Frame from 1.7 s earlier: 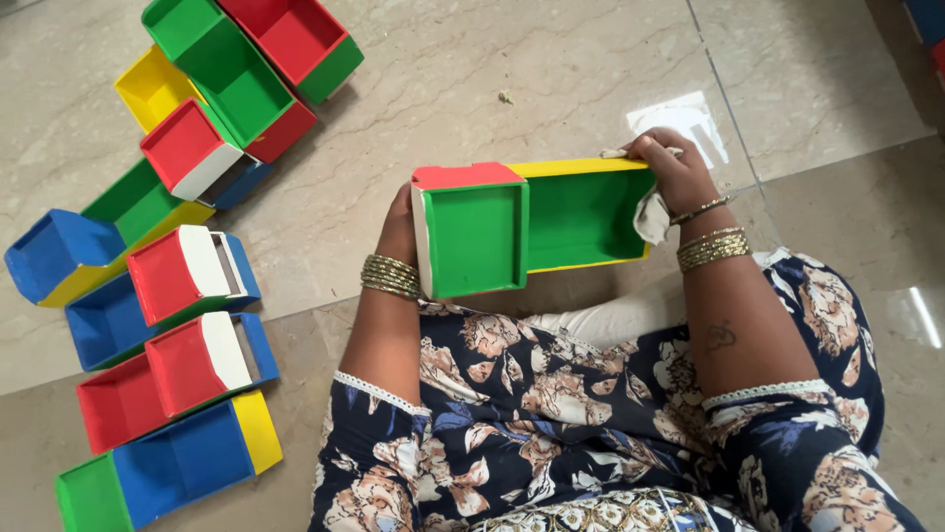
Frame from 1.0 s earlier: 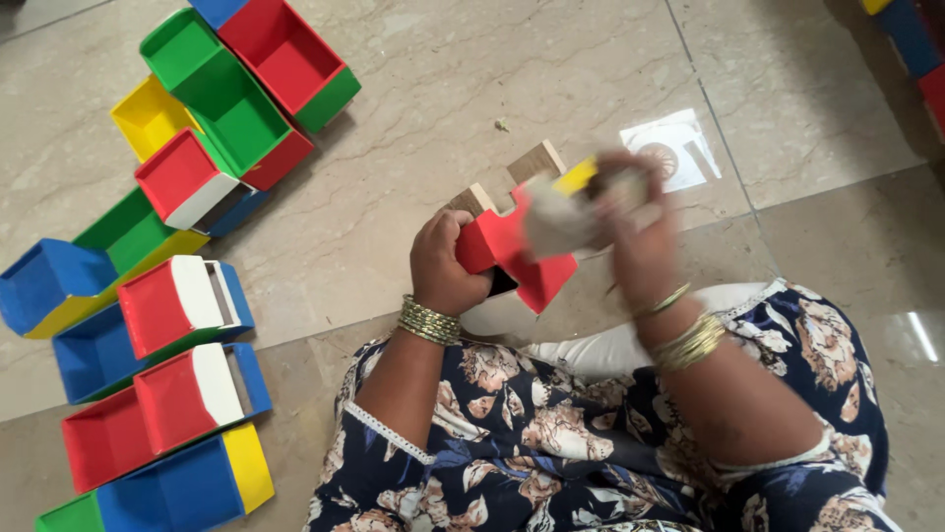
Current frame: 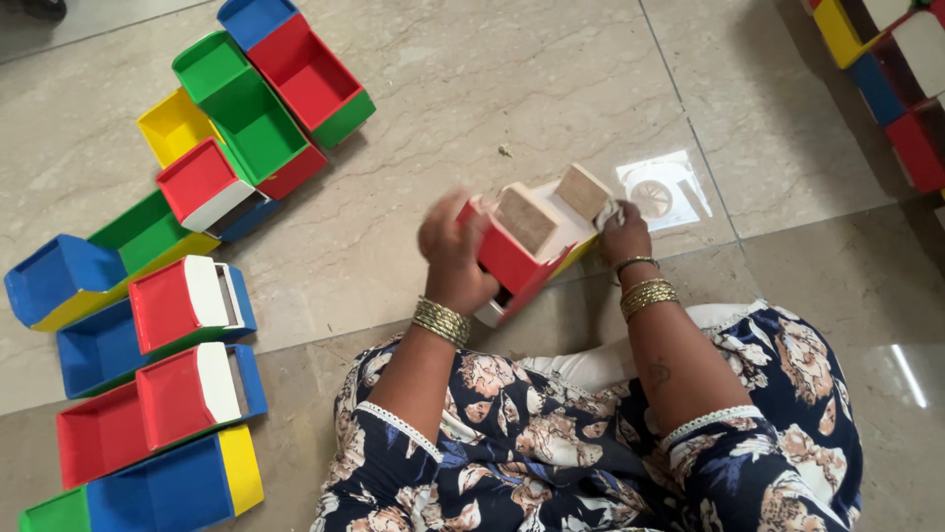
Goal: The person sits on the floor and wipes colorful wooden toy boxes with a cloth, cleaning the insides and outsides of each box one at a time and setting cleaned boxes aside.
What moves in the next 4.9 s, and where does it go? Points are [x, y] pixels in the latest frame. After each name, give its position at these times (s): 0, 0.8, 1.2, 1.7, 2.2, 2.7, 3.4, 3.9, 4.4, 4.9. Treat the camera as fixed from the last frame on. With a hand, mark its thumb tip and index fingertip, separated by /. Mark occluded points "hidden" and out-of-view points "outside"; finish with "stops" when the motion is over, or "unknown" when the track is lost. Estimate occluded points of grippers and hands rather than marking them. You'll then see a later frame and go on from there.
toy truck with red cab and green-lined yellow bed: [534, 241] [509, 212] [529, 209] [535, 239] [516, 234] [499, 217] [546, 219] [544, 226] [535, 215] [533, 214]
off-white cleaning cloth: [608, 216] [502, 189] [523, 260] [616, 202] [534, 237] [553, 202] [596, 185] [595, 194] [583, 250] [569, 262]
left hand: [487, 260]/[485, 216] [470, 224]/[429, 198] [465, 220]/[440, 191] [466, 217]/[447, 195] [429, 212]/[427, 206] [425, 199]/[429, 200] [469, 201]/[453, 185] [469, 207]/[460, 190] [454, 202]/[443, 198] [446, 201]/[441, 198]
right hand: [608, 209]/[618, 192] [512, 201]/[497, 154] [535, 275]/[501, 240] [623, 218]/[640, 176] [550, 274]/[544, 246] [580, 235]/[570, 197] [566, 235]/[565, 189] [595, 222]/[595, 181] [596, 255]/[587, 234] [582, 275]/[569, 251]

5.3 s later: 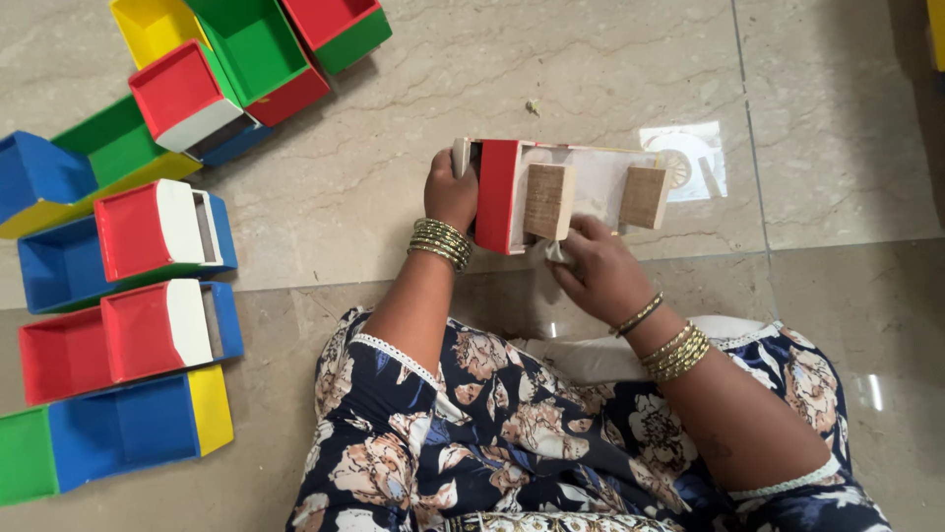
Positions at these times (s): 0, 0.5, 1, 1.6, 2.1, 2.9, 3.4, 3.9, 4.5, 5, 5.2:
toy truck with red cab and green-lined yellow bed: [561, 192] [569, 196] [549, 187] [536, 189] [545, 182] [546, 212] [589, 217] [588, 208] [578, 198] [581, 201] [573, 205]
off-white cleaning cloth: [560, 254] [588, 244] [629, 194] [676, 188] [641, 295] [586, 201] [639, 204] [734, 253] [564, 255] [683, 199] [594, 199]
left hand: [472, 159]/[460, 149] [480, 161]/[468, 142] [465, 154]/[460, 155] [442, 166]/[444, 153] [453, 151]/[445, 132] [517, 181]/[494, 120] [562, 190]/[536, 127] [534, 173]/[509, 125] [517, 173]/[496, 128] [520, 164]/[497, 122] [523, 174]/[497, 130]
right hand: [557, 268]/[552, 240] [598, 267]/[588, 242] [626, 218]/[648, 174] [696, 206]/[699, 174] [653, 273]/[636, 263] [568, 260]/[580, 254] [631, 220]/[663, 198] [697, 238]/[723, 183] [566, 294]/[557, 261] [646, 241]/[661, 198] [592, 255]/[600, 201]

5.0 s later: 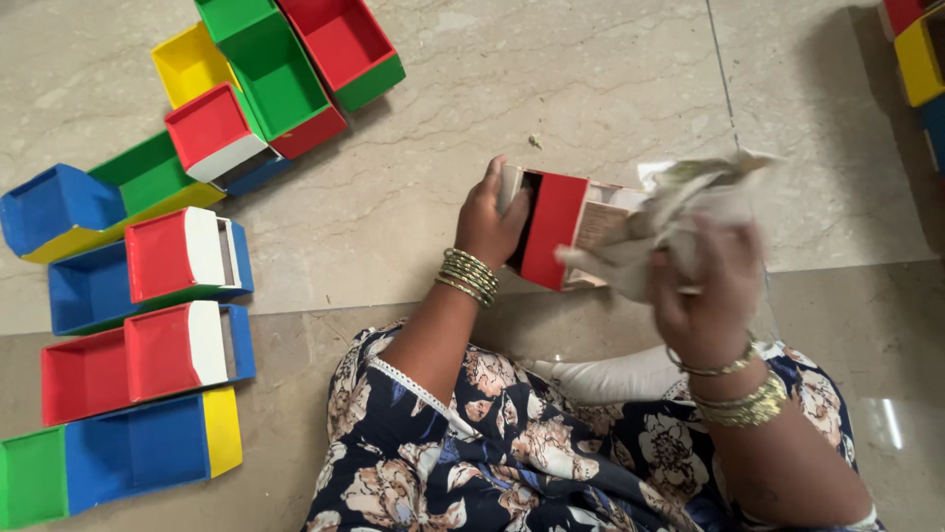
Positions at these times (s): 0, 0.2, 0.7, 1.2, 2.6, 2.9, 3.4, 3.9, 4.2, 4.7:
toy truck with red cab and green-lined yellow bed: [583, 228] [576, 231] [591, 229] [574, 232] [580, 213] [579, 214] [579, 208] [583, 222] [585, 235] [589, 233]
off-white cleaning cloth: [679, 222] [596, 223] [574, 284] [609, 226] [563, 255] [641, 292] [573, 265] [582, 275] [604, 283] [693, 299]
left hand: [525, 193]/[503, 155] [529, 202]/[503, 162] [524, 199]/[495, 163] [538, 201]/[510, 158] [497, 187]/[482, 164] [508, 187]/[483, 161] [507, 186]/[488, 164] [501, 188]/[483, 160] [504, 201]/[491, 175] [503, 205]/[497, 170]
right hand: [647, 261]/[659, 221] [596, 277]/[602, 226] [589, 296]/[579, 232] [618, 266]/[630, 214] [581, 292]/[548, 255] [641, 296]/[631, 267] [584, 283]/[579, 254] [570, 284]/[596, 239] [605, 292]/[593, 243] [672, 289]/[704, 219]

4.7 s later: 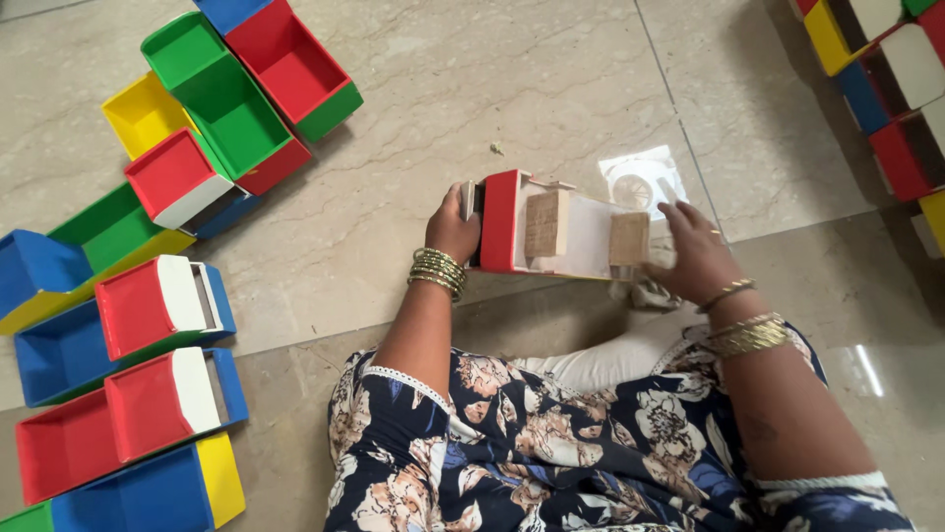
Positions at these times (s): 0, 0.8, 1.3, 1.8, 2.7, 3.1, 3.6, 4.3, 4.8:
toy truck with red cab and green-lined yellow bed: [558, 229] [569, 273] [825, 196] outside [899, 318] [916, 316] outside outside outside
left hand: [473, 213]/[462, 181] [474, 210]/[470, 166] [488, 215]/[471, 179] [480, 229]/[466, 197] [472, 245]/[460, 214] [477, 247]/[465, 215] [476, 251]/[465, 216] stops
right hand: [642, 271]/[661, 200] [607, 279]/[626, 240] [791, 265]/[848, 261] [862, 354]/[925, 377] [883, 363]/[937, 354] [931, 356]/outside [799, 321]/[813, 300] [829, 365]/[833, 348] [834, 354]/[839, 334]

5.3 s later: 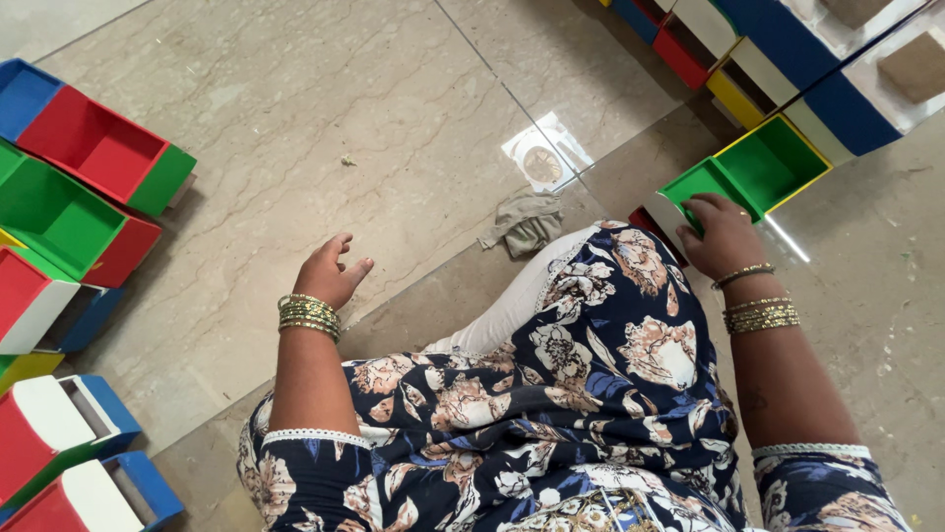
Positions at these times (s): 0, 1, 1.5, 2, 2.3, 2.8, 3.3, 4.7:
toy truck with red cab and green-lined yellow bed: [738, 183] hidden hidden hidden hidden [649, 208] stops
off-white cleaning cloth: [524, 222] [521, 232] [492, 224] [479, 230] [480, 232] [472, 236] [487, 211] [402, 196]
yellow toy truck with blue bed and green roof: hidden outside outside outside outside [190, 326] [395, 219] [368, 234]
left hand: [371, 263]/[347, 235] [305, 234]/[254, 207] outside outside outside [267, 430]/[244, 406] [420, 281]/[397, 264] [413, 300]/[374, 271]
right hand: [682, 229]/[686, 207] [514, 239]/[510, 197] [487, 234]/[477, 193] [477, 237]/[471, 200] [472, 236]/[461, 202] [484, 231]/[483, 228] [482, 276]/[452, 226] [418, 205]/[400, 193]

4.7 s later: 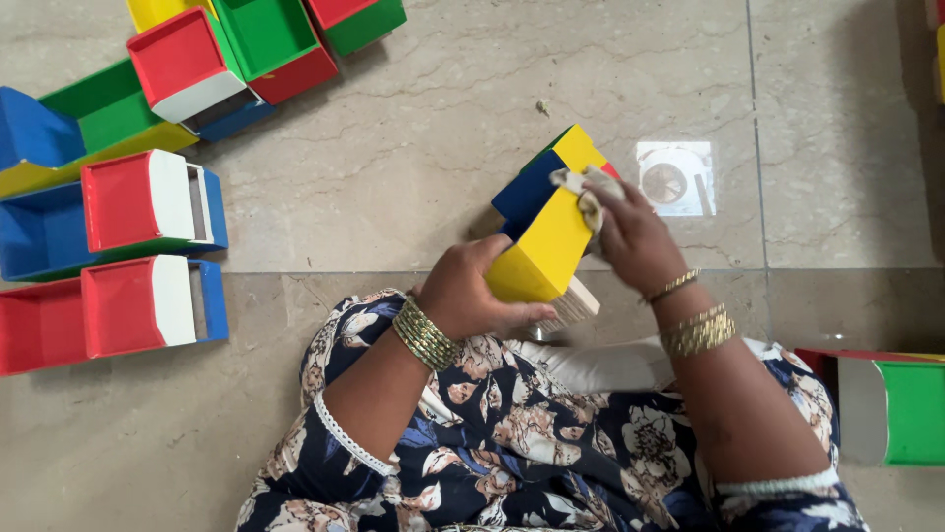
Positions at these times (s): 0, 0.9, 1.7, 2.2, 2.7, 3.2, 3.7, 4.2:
off-white cleaning cloth: [591, 194] [630, 173] [589, 202] [569, 196] [628, 186] [553, 197] [626, 206] [476, 265]
yellow toy truck with blue bed and green roof: [549, 225] [562, 249] [549, 250] [544, 252] [535, 234] [500, 196] [521, 230] [554, 212]
left hand: [552, 317]/[525, 257] [545, 342]/[525, 289] [538, 334]/[519, 280] [540, 333]/[512, 287] [527, 280]/[512, 248] [445, 186]/[448, 182] [426, 184]/[476, 195] [452, 202]/[499, 216]
right hand: [598, 211]/[586, 185] [637, 187]/[639, 174] [597, 213]/[598, 197] [589, 207]/[593, 192] [651, 171]/[653, 170] [529, 249]/[520, 226] [634, 237]/[648, 217] [503, 317]/[489, 272]

